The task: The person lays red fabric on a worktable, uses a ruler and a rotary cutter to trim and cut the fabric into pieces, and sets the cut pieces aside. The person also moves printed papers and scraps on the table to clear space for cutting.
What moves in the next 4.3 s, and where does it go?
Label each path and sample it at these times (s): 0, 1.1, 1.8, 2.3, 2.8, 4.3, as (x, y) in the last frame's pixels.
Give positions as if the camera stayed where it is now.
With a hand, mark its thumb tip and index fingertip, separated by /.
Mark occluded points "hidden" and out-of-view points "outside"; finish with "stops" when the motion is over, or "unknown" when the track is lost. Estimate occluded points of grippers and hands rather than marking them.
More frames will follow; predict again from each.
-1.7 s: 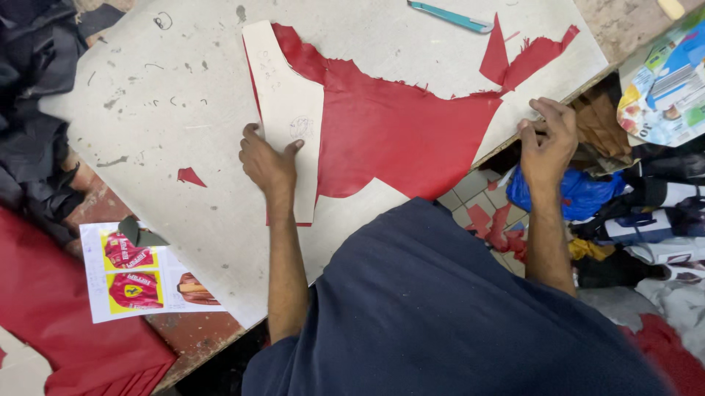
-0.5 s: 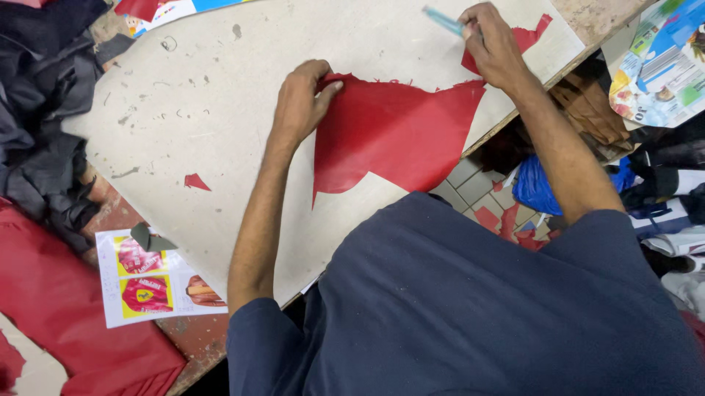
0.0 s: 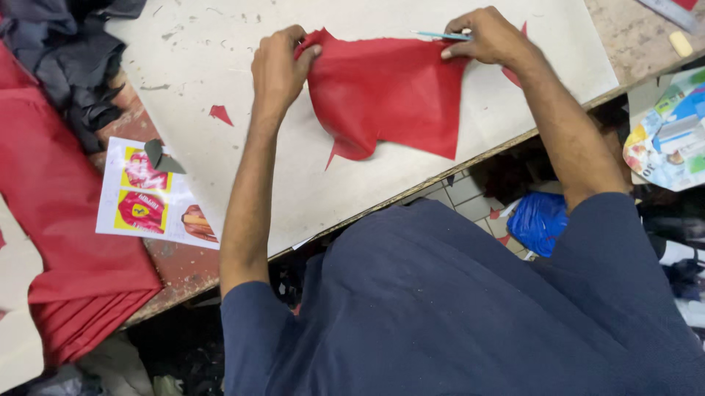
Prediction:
teal cutter knife: (445, 36) (460, 91) (339, 60) (397, 109) (359, 116) (422, 86)
left hand: (315, 47)/(304, 47) (317, 72)/(313, 35) (289, 47)/(276, 53) stops
right hand: (444, 58)/(446, 40) (456, 89)/(454, 74) (328, 51)/(322, 41) (387, 107)/(378, 92) (364, 123)/(361, 112) (416, 109)/(400, 107)

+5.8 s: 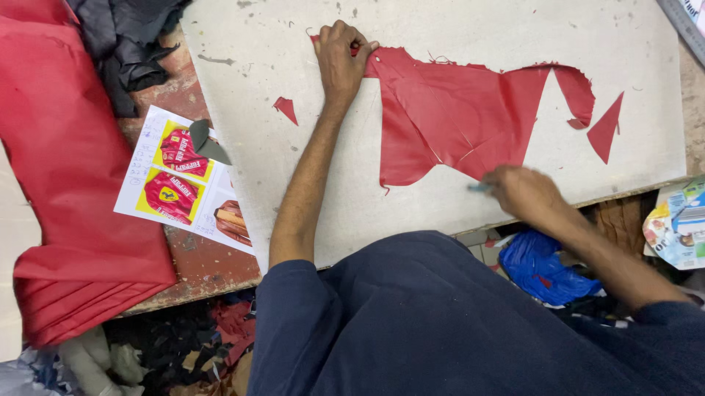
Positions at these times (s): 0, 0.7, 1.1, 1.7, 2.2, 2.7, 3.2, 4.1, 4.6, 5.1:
large red leather piece: (457, 116) (470, 115) (479, 124) (491, 113) (491, 113) (523, 136) (554, 125) outside stops
teal cutter knife: (483, 188) (481, 6) (394, 52) (567, 38) outside (514, 169) (585, 74) hidden hidden hidden
long metal ruler: (685, 27) (685, 27) (685, 27) outside outside outside outside hidden hidden hidden
red leather offcut: hidden (392, 128) (393, 122) (406, 138) (419, 158) (423, 175) hidden hidden hidden hidden
left hand: (378, 43)/(363, 47) (365, 25)/(355, 34) (419, 144)/(414, 141) (406, 159)/(413, 147) (480, 164)/(466, 155) (476, 206)/(465, 208) (434, 281)/(418, 283) (494, 156)/(479, 146) (460, 151)/(452, 145) (451, 149)/(444, 141)
right hand: (493, 182)/(486, 174) (452, 27)/(444, 24) (388, 71)/(391, 46) outside (688, 37)/outside (516, 166)/(511, 156) (569, 80)/(566, 81) (445, 251)/(437, 255) (481, 315)/(483, 320) (473, 307)/(475, 313)

